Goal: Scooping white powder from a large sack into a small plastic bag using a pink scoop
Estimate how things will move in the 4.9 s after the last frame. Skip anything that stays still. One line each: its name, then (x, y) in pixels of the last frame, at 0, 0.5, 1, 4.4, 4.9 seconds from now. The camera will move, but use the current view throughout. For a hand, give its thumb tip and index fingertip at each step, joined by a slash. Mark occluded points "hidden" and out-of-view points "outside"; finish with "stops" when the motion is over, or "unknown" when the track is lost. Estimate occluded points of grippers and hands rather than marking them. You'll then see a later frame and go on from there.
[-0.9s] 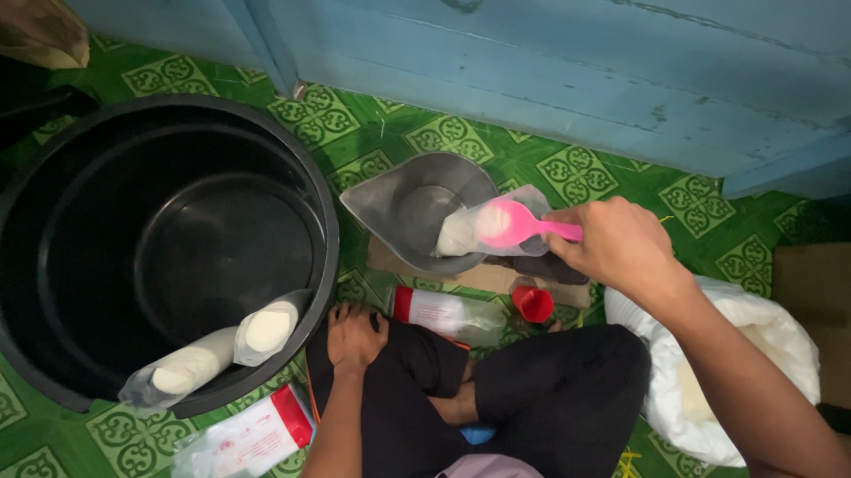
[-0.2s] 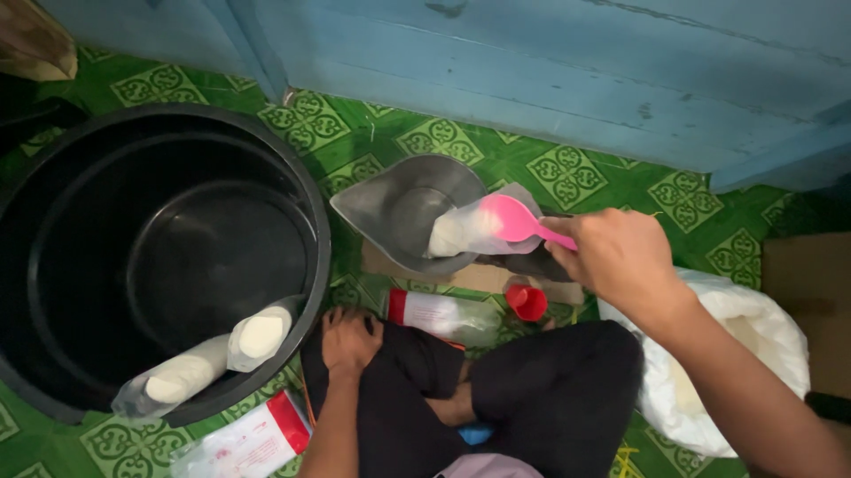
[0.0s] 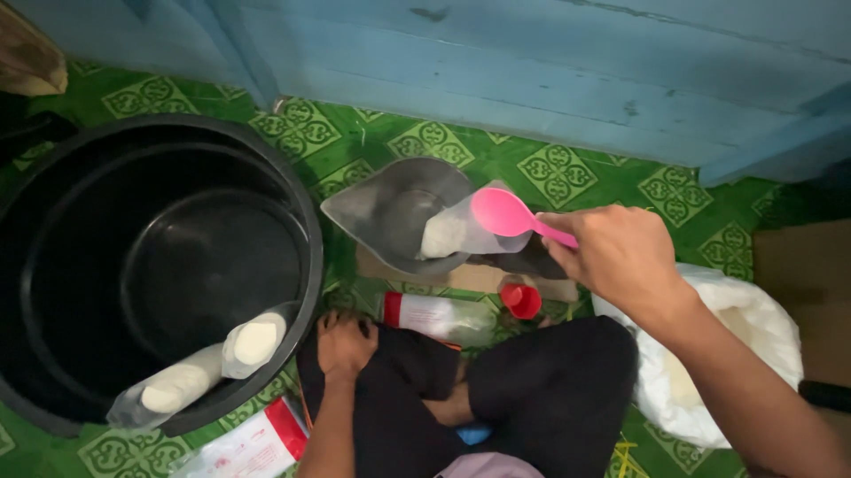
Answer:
pink plastic scoop: (517, 218) (582, 224) (707, 326) (672, 375) (672, 375)
left hand: (369, 317)/(360, 328) (371, 323)/(356, 316) (381, 324)/(355, 330) (366, 320)/(334, 319) (370, 309)/(341, 299)
right hand: (558, 249)/(551, 230) (663, 264)/(656, 239) (769, 381)/(768, 362) unknown

